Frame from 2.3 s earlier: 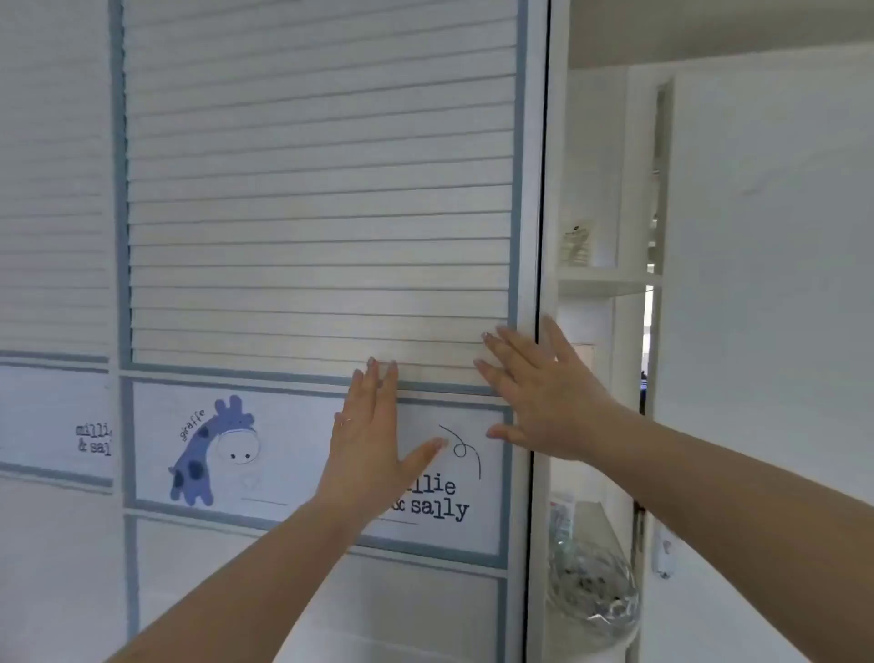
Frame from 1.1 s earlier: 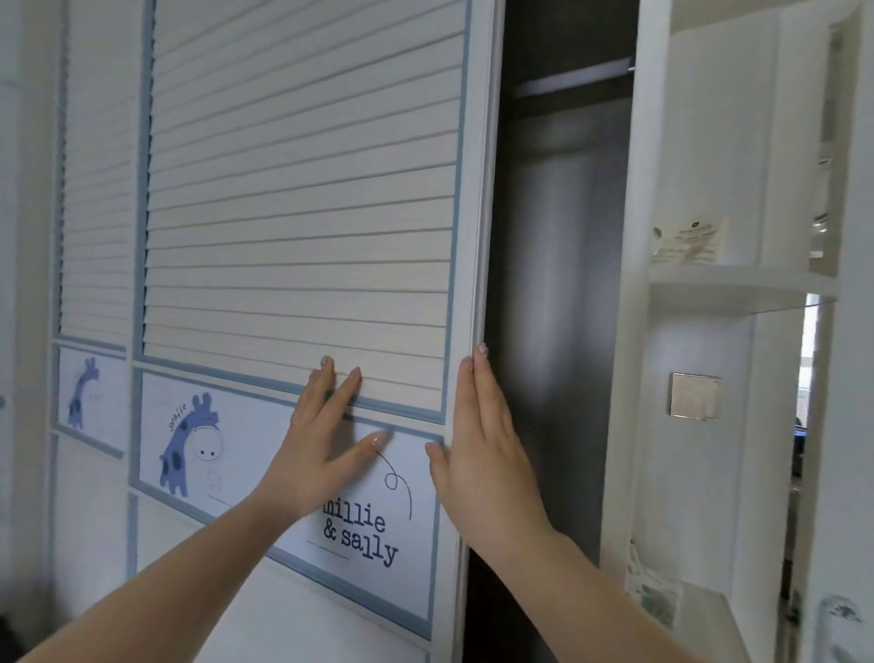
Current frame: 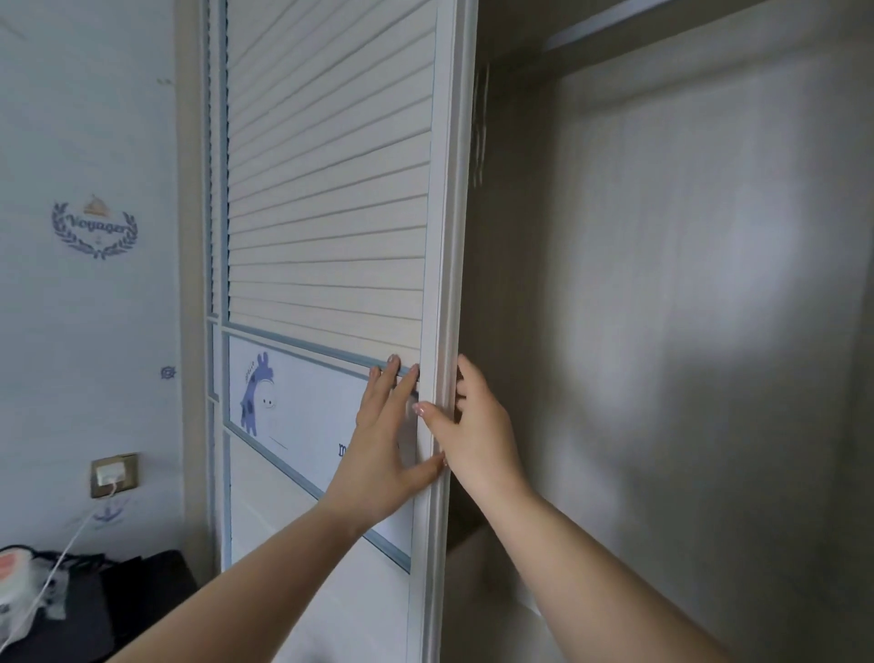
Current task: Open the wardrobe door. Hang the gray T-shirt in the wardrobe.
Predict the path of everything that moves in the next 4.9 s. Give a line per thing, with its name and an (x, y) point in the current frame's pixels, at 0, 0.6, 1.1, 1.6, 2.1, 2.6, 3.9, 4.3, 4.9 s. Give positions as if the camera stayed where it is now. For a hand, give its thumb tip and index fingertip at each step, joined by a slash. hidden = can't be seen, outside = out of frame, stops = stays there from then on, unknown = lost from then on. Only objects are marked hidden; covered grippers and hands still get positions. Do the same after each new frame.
white louvered sliding wardrobe door: (325, 301) (274, 300) (263, 299) (264, 298) (265, 294) (270, 294) hidden hidden hidden
left hand: (456, 451)/(418, 363) (380, 417)/(346, 345) (348, 408)/(321, 340) (327, 405)/(304, 340) (318, 399)/(298, 336) (314, 396)/(296, 334) unknown
right hand: (417, 404)/(451, 347) (349, 380)/(385, 345) (321, 374)/(367, 351) (304, 371)/(348, 347) (296, 368)/(346, 346) (295, 366)/(345, 346) unknown

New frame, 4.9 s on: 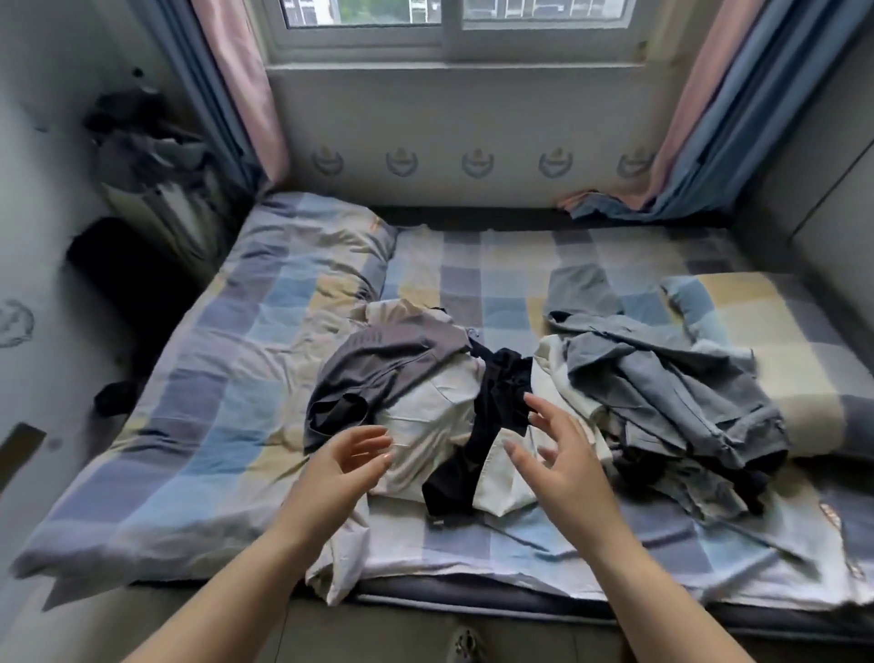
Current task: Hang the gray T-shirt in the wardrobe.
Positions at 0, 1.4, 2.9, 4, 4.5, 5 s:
gray T-shirt: (380, 366) (389, 358) (433, 327) outside hidden hidden
left hand: (391, 456)/(390, 430) (321, 425)/(310, 428) (341, 176)/(346, 180) outside unknown
right hand: (503, 441)/(521, 395) (372, 399)/(372, 381) (570, 175)/(563, 200) unknown

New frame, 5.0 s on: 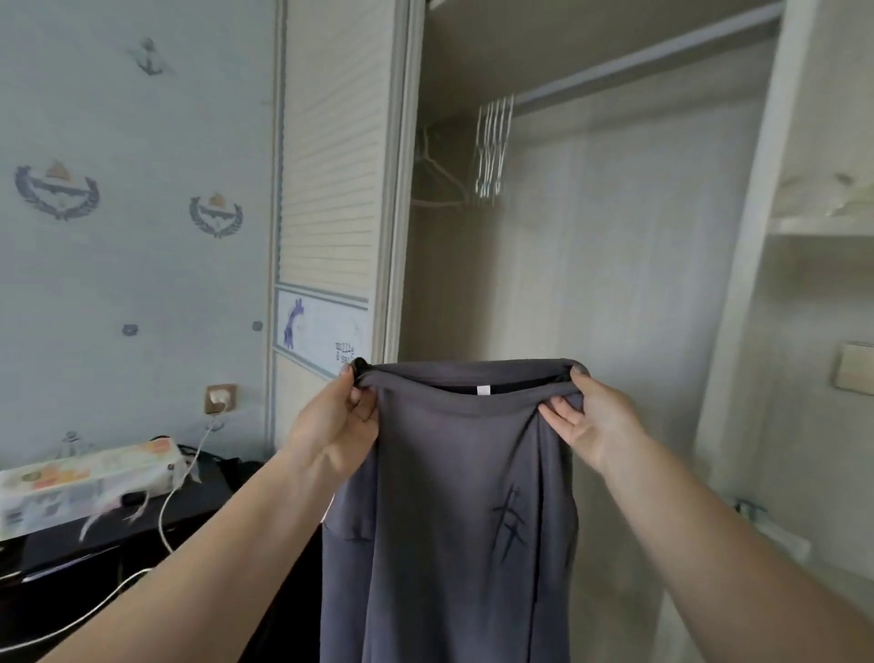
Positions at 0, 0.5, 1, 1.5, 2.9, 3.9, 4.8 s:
gray T-shirt: (457, 519) (547, 372) (541, 283) (486, 259) (486, 266) (473, 401) (466, 398)
white wire hanger: (504, 153) (504, 153) (504, 153) (504, 153) (526, 152) (511, 313) (516, 307)
left hand: (355, 366)/(360, 370) (482, 288)/(474, 289) (489, 226)/(489, 222) (472, 170)/(496, 180) (495, 197)/(505, 207) (482, 323)/(488, 332) (470, 315)/(480, 316)
right hand: (563, 371)/(561, 373) (641, 293)/(633, 298) (610, 232)/(605, 238) (544, 146)/(549, 157) (541, 155)/(533, 161) (567, 323)/(550, 324) (583, 324)/(565, 323)

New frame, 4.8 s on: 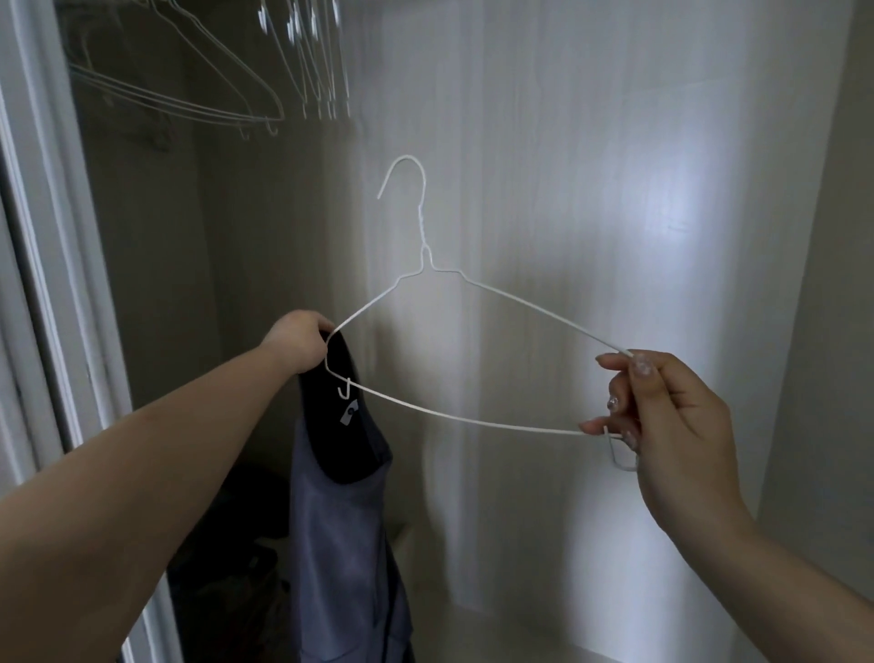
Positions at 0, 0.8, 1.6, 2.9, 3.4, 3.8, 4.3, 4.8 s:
gray T-shirt: (344, 526) (438, 502) (421, 502) (486, 499) (495, 490) (563, 404) (783, 260) outside
white wire hanger: (451, 335) (452, 361) (434, 355) (490, 326) (519, 292) (580, 168) outside outside
left hand: (316, 343)/(338, 340) (431, 278)/(413, 313) (395, 273)/(388, 302) (410, 328)/(401, 319) (431, 295)/(392, 321) (488, 185)/(452, 223) outside/(708, 39) outside
right hand: (633, 356)/(594, 363) (584, 371)/(556, 371) (463, 508)/(464, 462) (576, 387)/(567, 376) (618, 377)/(608, 331) (667, 268)/(657, 276) outside outside

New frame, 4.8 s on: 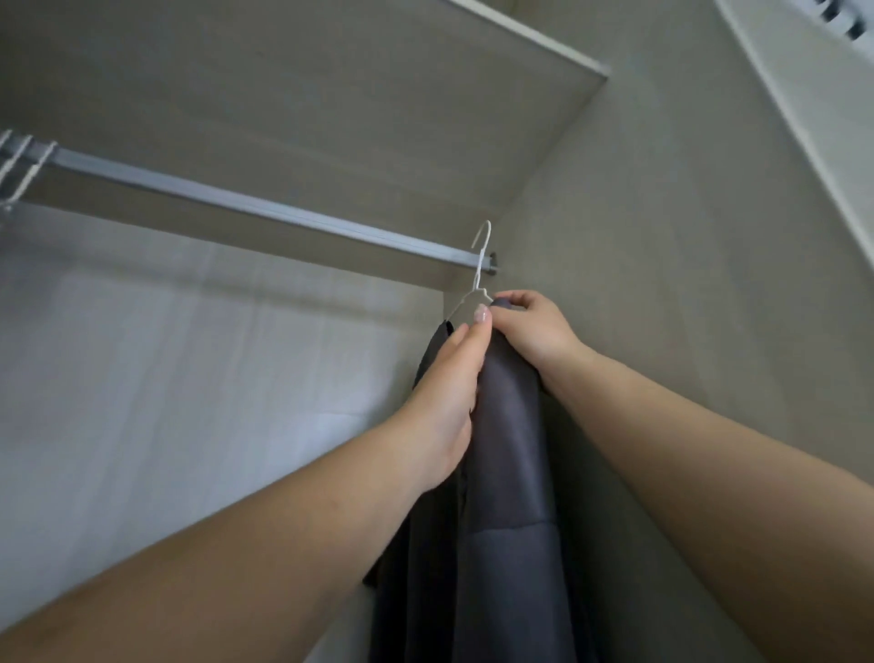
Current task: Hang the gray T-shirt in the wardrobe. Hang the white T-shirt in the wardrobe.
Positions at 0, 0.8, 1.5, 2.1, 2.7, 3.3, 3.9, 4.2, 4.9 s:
gray T-shirt: (492, 506) (496, 476) (511, 517) hidden hidden hidden hidden hidden hidden
white wire hanger: (478, 290) (489, 293) (511, 285) hidden hidden hidden hidden hidden hidden
left hand: (485, 312)/(499, 326) (514, 336)/(502, 318) (376, 348)/(365, 327) outside unknown
right hand: (479, 310)/(489, 297) (477, 309)/(477, 316) (418, 289)/(393, 281) outside unknown

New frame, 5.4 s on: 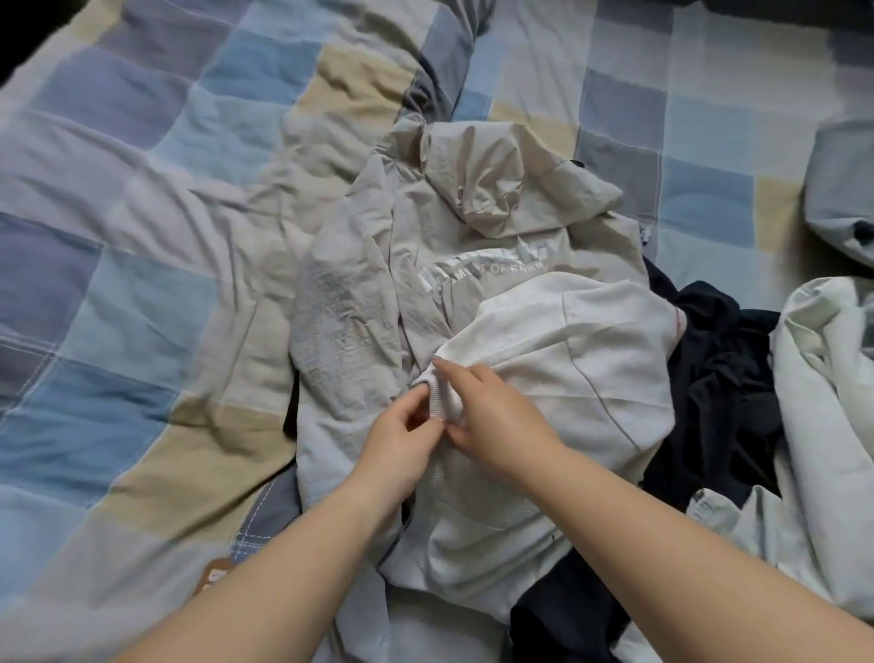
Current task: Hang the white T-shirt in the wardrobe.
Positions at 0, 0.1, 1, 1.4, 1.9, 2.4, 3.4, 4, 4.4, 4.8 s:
right hand: (440, 420)/(431, 357) (449, 417)/(439, 375) unknown

